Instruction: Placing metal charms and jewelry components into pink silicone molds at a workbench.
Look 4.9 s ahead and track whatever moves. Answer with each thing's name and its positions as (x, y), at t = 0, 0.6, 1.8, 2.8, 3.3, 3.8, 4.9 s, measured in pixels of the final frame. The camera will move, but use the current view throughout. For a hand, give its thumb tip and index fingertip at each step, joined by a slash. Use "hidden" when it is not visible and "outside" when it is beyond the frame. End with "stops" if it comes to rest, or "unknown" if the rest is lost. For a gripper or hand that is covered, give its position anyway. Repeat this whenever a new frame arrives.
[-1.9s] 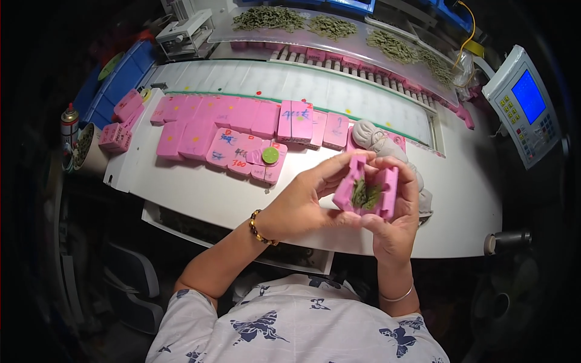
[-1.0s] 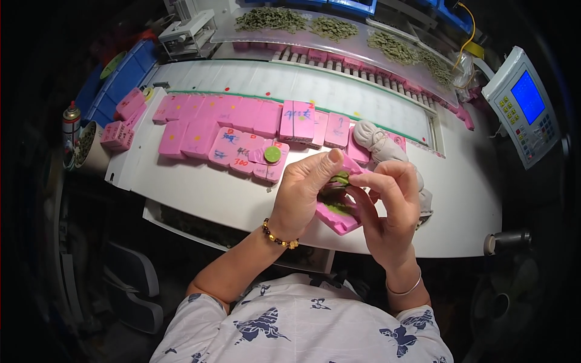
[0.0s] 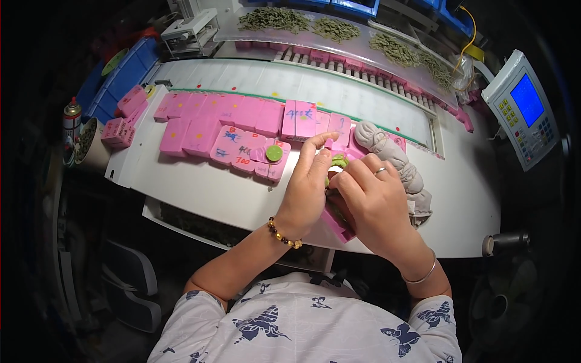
pink silicone mold with green cavity: (338, 192) (329, 188) (323, 193) (333, 203) (331, 224) (334, 224) (187, 70)
round dark green charm: hidden hidden (382, 145) (359, 160) (348, 174) (346, 169) hidden
left hand: (326, 152)/(337, 136) (309, 146)/(316, 129) (316, 136)/(331, 141) (334, 163)/(334, 163) (345, 183)/(346, 195) (345, 186)/(351, 183) (155, 47)/(173, 49)
right hand: (343, 194)/(346, 187) (336, 200)/(336, 188) (383, 148)/(379, 145) (378, 169)/(379, 166) (360, 208)/(358, 190) (356, 202)/(357, 189) (344, 183)/(346, 172)

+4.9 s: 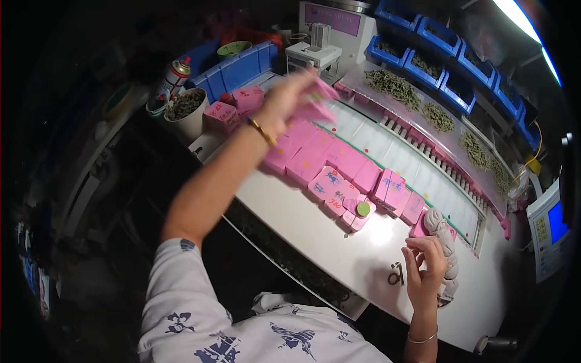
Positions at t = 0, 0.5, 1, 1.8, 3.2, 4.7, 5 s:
pink silicone mold with green cavity: (317, 100) (417, 255) (398, 235) (394, 247) (346, 180) (392, 229) (398, 226)
knotted gray cloth pouch: (448, 246) (448, 246) (448, 246) (429, 248) (454, 255) stops
round green mold insert: (363, 209) (363, 209) (363, 209) (363, 209) hidden (385, 228) (388, 227)
small flat pink mold cover: (352, 204) (352, 204) (352, 204) (352, 204) hidden (433, 221) (404, 240)
left hand: (299, 64)/(309, 74) (414, 231)/(424, 254) (397, 192)/(416, 215) (396, 195)/(413, 210) (355, 174)/(341, 143) (389, 248)/(400, 201) (392, 245)/(407, 203)
right hand: (404, 251)/(411, 244) (406, 267)/(416, 254) (416, 262)/(425, 246) (431, 257)/(431, 229) (360, 231)/(365, 202) (442, 214)/(441, 214) (414, 235)/(417, 231)

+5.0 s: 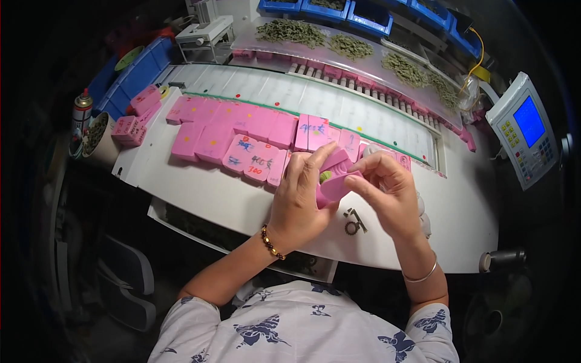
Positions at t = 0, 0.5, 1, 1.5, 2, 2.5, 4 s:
pink silicone mold with green cavity: (332, 172) (340, 177) (340, 186) (346, 188) (354, 179) (356, 183) (356, 206)
round green mold insert: (324, 177) hidden hidden hidden hidden hidden (356, 189)
small flat pink mold cover: (336, 188) (341, 181) (342, 184) (342, 187) (357, 182) (357, 184) hidden
left hand: (334, 194)/(331, 145) (347, 199)/(339, 146) (337, 198)/(337, 183) (341, 180)/(343, 175) (361, 209)/(352, 169) (358, 212)/(347, 169) (346, 201)/(346, 176)
right hand: (351, 177)/(355, 172) (349, 173)/(346, 167) (342, 194)/(353, 186) (353, 186)/(355, 174) (379, 168)/(374, 174) (358, 180)/(364, 173) (360, 196)/(358, 177)

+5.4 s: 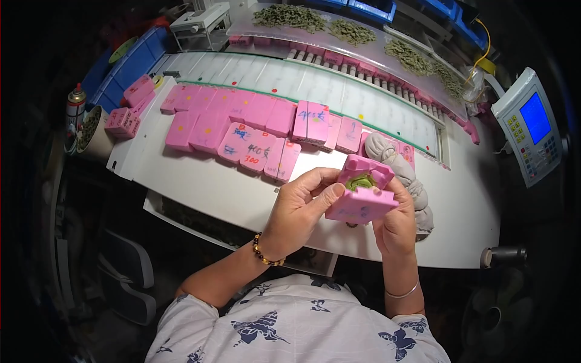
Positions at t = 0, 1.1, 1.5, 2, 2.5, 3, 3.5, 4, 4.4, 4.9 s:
pink silicone mold with green cavity: (362, 192) (356, 198) (351, 195) (356, 177) (358, 169) (354, 181) (355, 174) (262, 58) (248, 64) (210, 46)
left hand: (340, 187)/(348, 176) (346, 197)/(343, 171) (344, 191)/(338, 168) (345, 196)/(342, 174) (347, 204)/(343, 192) (347, 203)/(336, 182) (345, 196)/(342, 176) (262, 65)/(268, 68) (246, 73)/(233, 61) (276, 83)/(265, 60)
right hand: (370, 193)/(366, 167) (353, 206)/(361, 188) (344, 209)/(355, 181) (383, 175)/(375, 149) (377, 177)/(363, 155) (347, 203)/(357, 164) (353, 185)/(360, 153) (381, 163)/(376, 137) (372, 161)/(375, 132) (357, 167)/(356, 138)

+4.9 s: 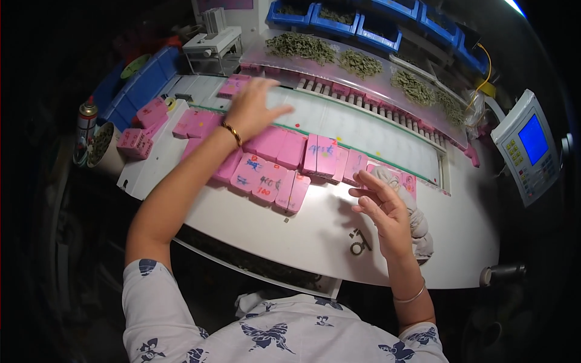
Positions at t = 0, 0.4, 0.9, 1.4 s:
pink mold with rubber band and blue writing: (321, 155) (347, 172) (387, 207) (390, 216)
left hand: (287, 113)/(276, 89) (339, 192)/(357, 150) (367, 214)/(366, 202) (370, 225)/(370, 226)
right hand: (363, 199)/(363, 172) (371, 202)/(359, 183) (372, 223)/(387, 175) (389, 221)/(386, 183)

